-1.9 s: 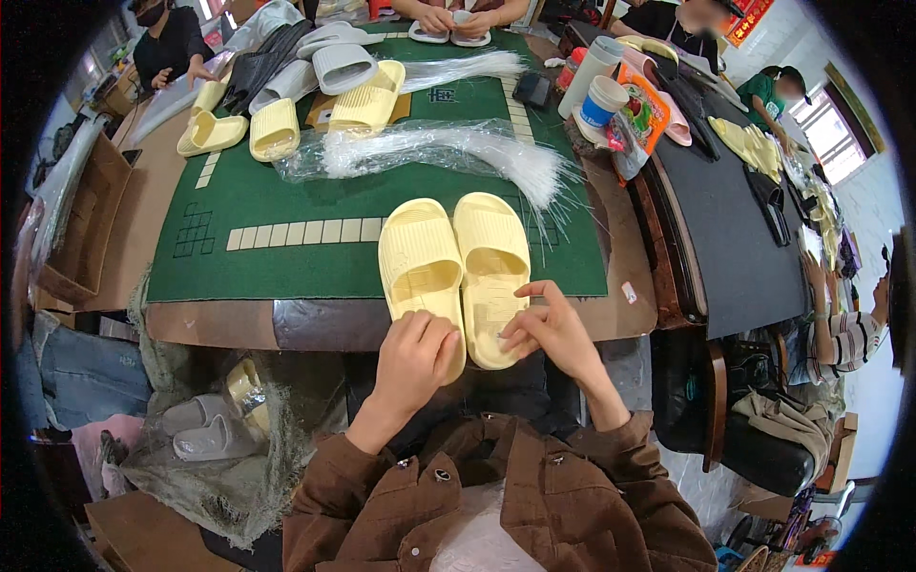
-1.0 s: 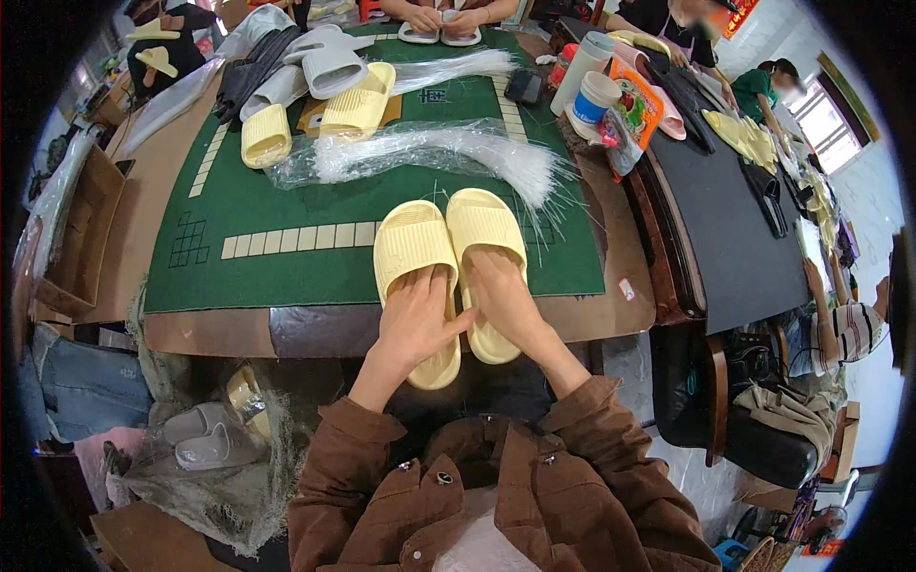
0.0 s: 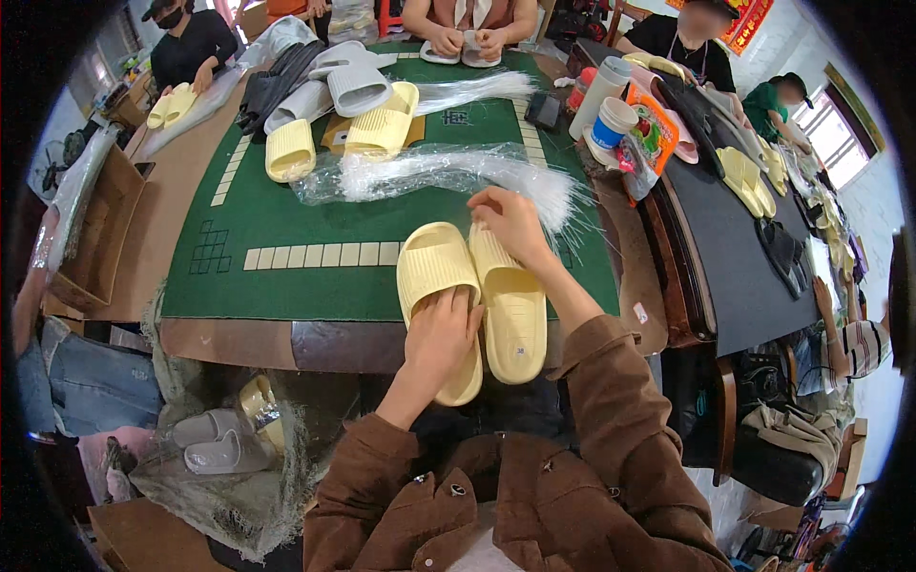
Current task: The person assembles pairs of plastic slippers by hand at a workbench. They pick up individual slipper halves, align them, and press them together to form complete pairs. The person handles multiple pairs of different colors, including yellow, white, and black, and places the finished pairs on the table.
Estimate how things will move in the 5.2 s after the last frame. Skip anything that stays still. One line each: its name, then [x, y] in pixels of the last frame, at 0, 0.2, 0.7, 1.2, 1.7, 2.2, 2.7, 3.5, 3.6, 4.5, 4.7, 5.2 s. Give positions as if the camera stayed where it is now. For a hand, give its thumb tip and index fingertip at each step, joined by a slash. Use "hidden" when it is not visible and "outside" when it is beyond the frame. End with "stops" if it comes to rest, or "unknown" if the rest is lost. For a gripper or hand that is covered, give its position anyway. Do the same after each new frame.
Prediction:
yellow slipper: [439, 303] [442, 305] [463, 320] [486, 312] [382, 284] [253, 286] [173, 290] [168, 298] stops
yellow slipper: [511, 297] [511, 297] [506, 304] [520, 295] [443, 296] [190, 285] [204, 286] stops
light grey slipper: hidden hidden [744, 173] [744, 173] [734, 178] [763, 200] [686, 248] [430, 348] [426, 349] [384, 326] [401, 323] [456, 302]
light grey slipper: hidden hidden [729, 133] [729, 133] [717, 132] [743, 139] [629, 90] [465, 249] [466, 249] [479, 278] [484, 286] [517, 282]
thin clear plastic tie: hidden hidden [472, 195] [667, 225] [686, 270] [697, 304] hidden hidden hidden hidden hidden hidden
left hand: [478, 310]/[464, 288] [480, 314]/[463, 285] [479, 263]/[463, 233] [478, 273]/[478, 234] [372, 296]/[405, 252] [167, 275]/[169, 252] [202, 255]/[200, 214] [487, 362]/[479, 311] [486, 363]/[480, 314] [354, 308]/[369, 276] [377, 300]/[402, 274] [467, 268]/[481, 235]
right hand: [479, 210]/[472, 200] [485, 204]/[486, 181] [487, 195]/[478, 193] [708, 210]/[702, 203] [742, 203]/[738, 220] [768, 227]/[764, 238] [711, 314]/[703, 319] [489, 243]/[509, 226] [485, 240]/[505, 225] [498, 257]/[497, 226] [504, 264]/[508, 236] [569, 265]/[562, 245]

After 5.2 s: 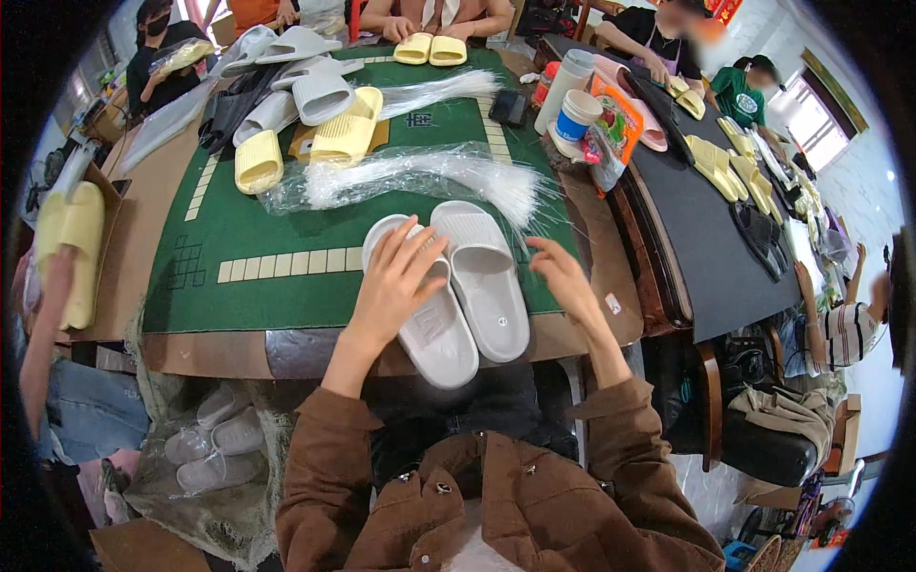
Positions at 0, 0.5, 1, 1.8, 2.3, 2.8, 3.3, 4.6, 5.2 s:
light grey slipper: [482, 280] [482, 280] [482, 280] [482, 280] [478, 280] [476, 282] [478, 295] [479, 310] [479, 310]
thin clear plastic tie: hidden [550, 349] [478, 365] [501, 395] hidden hidden hidden [402, 219] [406, 203]
left hand: [431, 269]/[443, 236] [526, 393]/[539, 383] [476, 360]/[476, 357] [469, 390]/[468, 380] [437, 333]/[431, 269] [472, 288]/[424, 266] [463, 298]/[433, 279] [453, 294]/[429, 297] [406, 275]/[401, 258]
right hand: [535, 261]/[528, 241] [616, 252]/[586, 213] [515, 356]/[498, 331] [524, 357]/[510, 341] [498, 309]/[485, 292] [478, 309]/[463, 283] [486, 310]/[465, 287] [398, 209]/[404, 205] [412, 190]/[411, 188]

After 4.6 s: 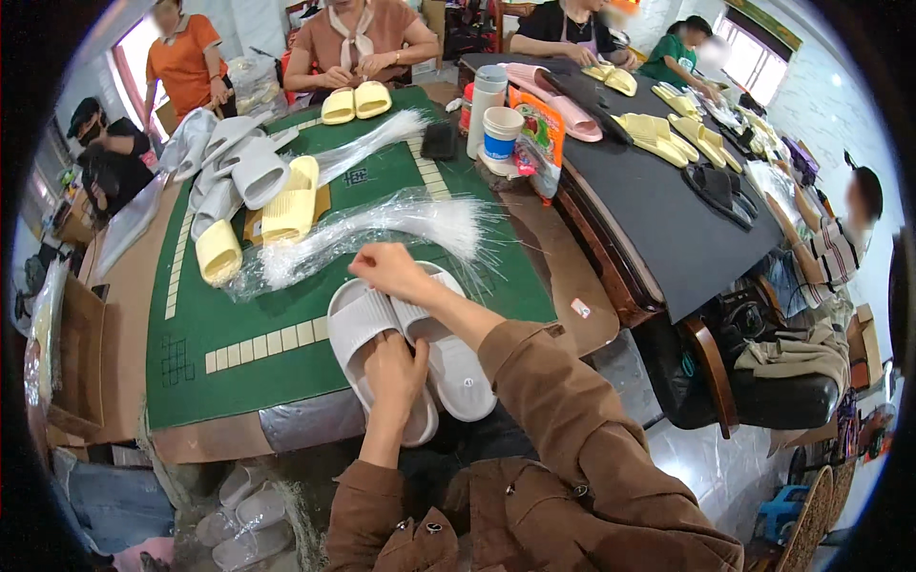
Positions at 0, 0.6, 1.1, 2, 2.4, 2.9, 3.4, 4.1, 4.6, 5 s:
thin clear plastic tie: [358, 279] [357, 262] [357, 248] [363, 248] [368, 259] [373, 262] [372, 262] [377, 263] hidden hidden
thin clear plastic tie: hidden hidden hidden hidden hidden hidden hidden hidden [390, 225] [407, 273]
left hand: [421, 339]/[401, 346] [368, 334]/[361, 319] [352, 256]/[347, 250] [347, 260]/[352, 262] [359, 262]/[364, 265] [368, 262]/[370, 265] [369, 266]/[370, 268] [370, 266]/[373, 265] [365, 277]/[360, 257] [447, 369]/[435, 331]
right hand: [351, 270]/[356, 265] [359, 249]/[359, 247] [367, 256]/[365, 250] [376, 253]/[362, 239] [382, 261]/[374, 255] [382, 261]/[378, 257] [381, 260]/[377, 258] [382, 259]/[386, 259] [394, 234]/[391, 226] [451, 287]/[449, 278]

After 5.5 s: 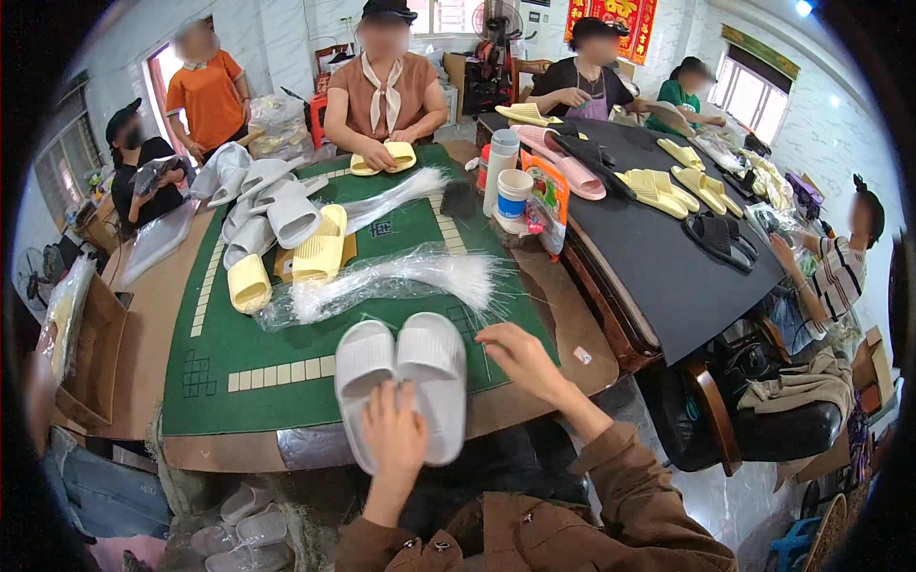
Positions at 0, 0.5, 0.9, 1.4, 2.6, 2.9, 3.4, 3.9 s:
light grey slipper: [368, 393] [169, 404] [170, 396] stops
light grey slipper: [434, 386] [197, 389] stops
black slipper: [598, 164] [598, 164] [598, 164] [602, 165] [707, 157] [576, 270] [340, 406] [370, 425]
black slipper: [572, 144] [572, 144] [572, 144] [572, 144] [651, 239] [520, 347] [445, 383] [448, 393]
thin clear plastic tie: [465, 336] [562, 300] hidden hidden hidden hidden [425, 380] hidden
left hand: [411, 415]/[405, 384] [190, 406]/[183, 384] [204, 398]/[190, 376] [357, 410]/[354, 389] [367, 404]/[364, 385] [362, 403]/[359, 382] [347, 417]/[295, 385] [356, 434]/[332, 389]
right hand: [491, 349]/[486, 338] [619, 303]/[610, 298] [636, 247]/[629, 247] [628, 196]/[636, 176] [786, 189]/[780, 177] [698, 301]/[698, 277] [385, 498]/[370, 462] [465, 364]/[450, 330]

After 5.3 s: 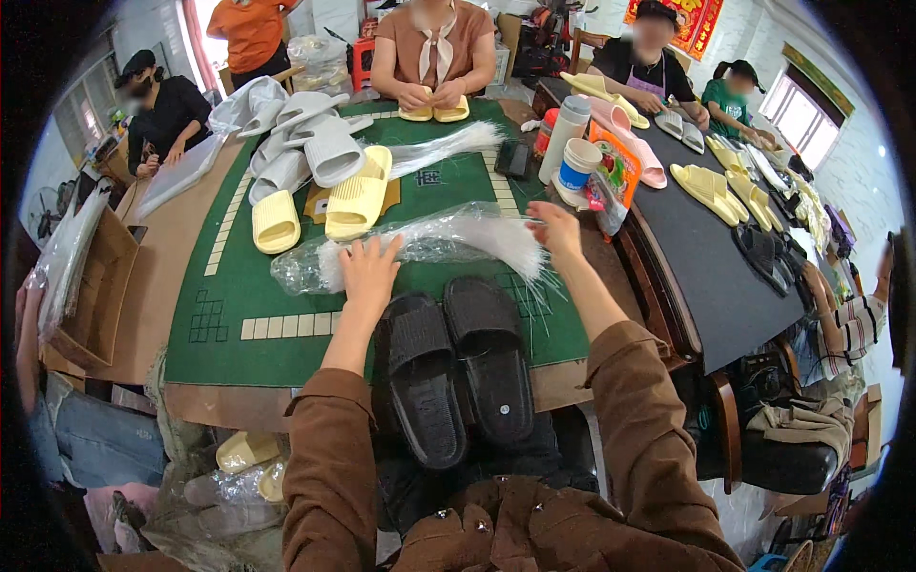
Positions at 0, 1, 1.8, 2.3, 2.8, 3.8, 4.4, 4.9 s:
thin clear plastic tie: [527, 222] hidden [544, 404] [528, 432] [474, 357] [445, 279] [445, 275] [440, 272]
left hand: [393, 264]/[397, 236] [395, 259]/[391, 239] [500, 416]/[495, 359] [454, 450]/[464, 453] [417, 391]/[431, 375] [456, 313]/[444, 307] [435, 287]/[435, 281] [424, 286]/[424, 280]
right hand: [539, 203]/[531, 203] [764, 224]/[744, 206] [593, 358]/[580, 360] [652, 315]/[646, 318] [524, 312]/[509, 299] [453, 273]/[450, 278] [457, 263]/[446, 268] [463, 261]/[452, 260]

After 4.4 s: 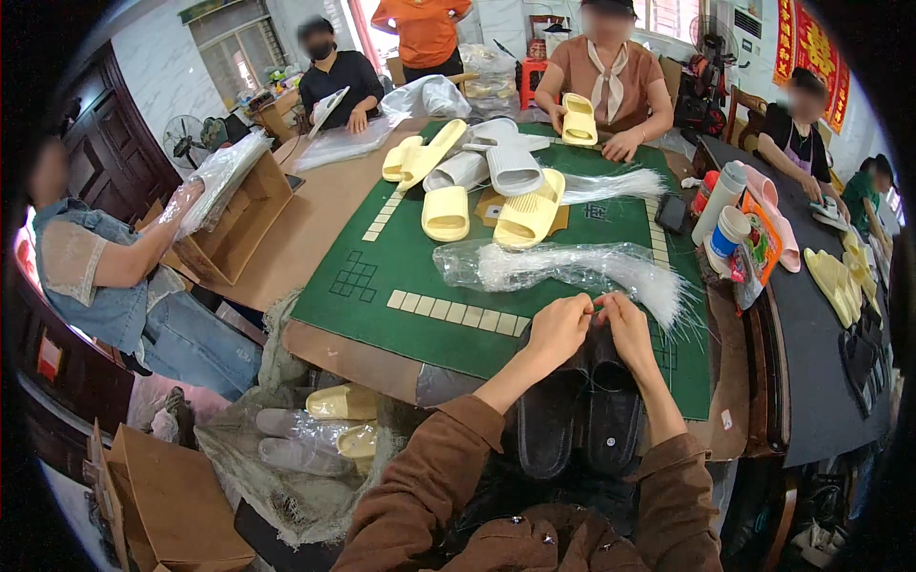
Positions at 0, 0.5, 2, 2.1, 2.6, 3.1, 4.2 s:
black slipper: [550, 398] [550, 398] [550, 398] [550, 398] [550, 398] [568, 403] [416, 318]
black slipper: [613, 395] [613, 395] [613, 395] [613, 395] [613, 395] [619, 419] [462, 344]
thin clear plastic tie: [595, 306] [592, 302] [607, 333] [611, 363] [610, 361] hidden hidden
left hand: [585, 314]/[586, 309] [575, 310]/[576, 305] [596, 349]/[595, 345] [600, 361]/[600, 358] [598, 360]/[598, 358] [600, 354]/[589, 341] [414, 316]/[438, 295]
right hand: [608, 298]/[598, 300] [615, 297]/[605, 294] [625, 296]/[615, 289] [608, 301]/[600, 292] [588, 300]/[590, 299] [600, 313]/[599, 312] [835, 327]/[829, 326]

